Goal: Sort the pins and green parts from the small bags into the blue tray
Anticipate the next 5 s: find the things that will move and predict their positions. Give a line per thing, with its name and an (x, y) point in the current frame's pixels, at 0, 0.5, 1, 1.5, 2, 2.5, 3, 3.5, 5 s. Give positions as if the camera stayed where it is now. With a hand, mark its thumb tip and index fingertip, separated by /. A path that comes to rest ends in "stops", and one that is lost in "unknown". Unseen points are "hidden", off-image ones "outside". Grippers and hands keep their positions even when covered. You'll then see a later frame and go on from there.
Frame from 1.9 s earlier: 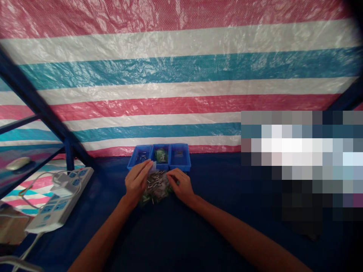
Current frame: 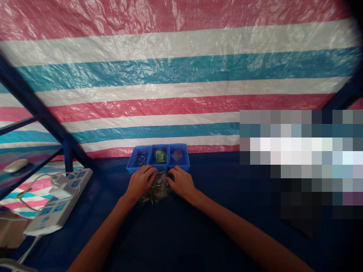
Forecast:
left hand: (155, 174)/(158, 171) (158, 177)/(160, 174) (159, 181)/(160, 174) (159, 180)/(160, 175) (159, 180)/(160, 175) (152, 173)/(155, 169) (152, 172)/(156, 167) (159, 177)/(160, 174) (136, 166)/(136, 171)
right hand: (168, 177)/(169, 175) (164, 180)/(166, 177) (172, 198)/(169, 180) (169, 194)/(168, 180) (169, 191)/(168, 179) (166, 175)/(160, 168) (167, 174)/(164, 176) stops

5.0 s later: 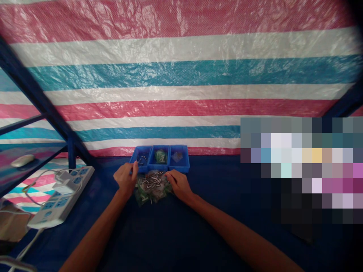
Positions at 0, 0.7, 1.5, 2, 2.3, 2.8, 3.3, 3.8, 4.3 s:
left hand: (137, 165)/(137, 170) (158, 181)/(157, 177) (157, 179)/(156, 178) (157, 178)/(157, 179) (158, 176)/(158, 177) (155, 171)/(157, 171) (157, 172)/(158, 167) (158, 174)/(159, 169) (159, 175)/(159, 174)

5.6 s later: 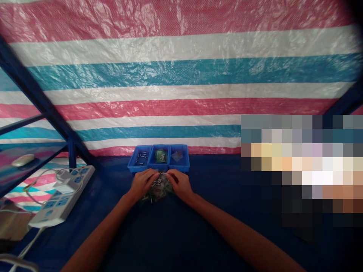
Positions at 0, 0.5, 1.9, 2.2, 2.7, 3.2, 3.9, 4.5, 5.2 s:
left hand: (158, 175)/(158, 177) (158, 176)/(159, 174) (155, 174)/(157, 175) (155, 174)/(157, 174) (158, 176)/(162, 173) (157, 174)/(161, 171) (158, 175)/(160, 169) (155, 174)/(161, 169) (158, 173)/(159, 175)
right hand: (168, 176)/(166, 176) (168, 176)/(166, 179) (167, 178)/(166, 183) (167, 177)/(166, 183) (167, 178)/(166, 183) (169, 175)/(165, 173) (164, 181)/(162, 179) (168, 175)/(167, 179) (169, 175)/(166, 171)

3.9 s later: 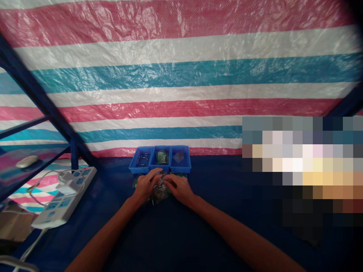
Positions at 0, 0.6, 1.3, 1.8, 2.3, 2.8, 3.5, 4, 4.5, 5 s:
left hand: (159, 177)/(162, 170) (156, 176)/(162, 170) (159, 175)/(160, 176) (159, 176)/(160, 179) (162, 178)/(163, 177) (160, 176)/(161, 178) (161, 179)/(163, 172) stops
right hand: (165, 182)/(163, 180) (170, 176)/(168, 181) (171, 176)/(168, 172) (171, 176)/(168, 177) (171, 176)/(169, 178) (169, 178)/(167, 175) (171, 176)/(168, 179) (170, 177)/(168, 175) (169, 178)/(167, 179) (170, 177)/(168, 179)

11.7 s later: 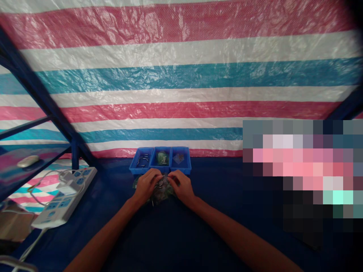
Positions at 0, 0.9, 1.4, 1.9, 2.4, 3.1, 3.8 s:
left hand: (161, 177)/(162, 178) (160, 176)/(162, 176) (161, 178)/(162, 175) (160, 178)/(162, 176) (160, 176)/(160, 168) (157, 172)/(157, 173) (158, 172)/(161, 170)

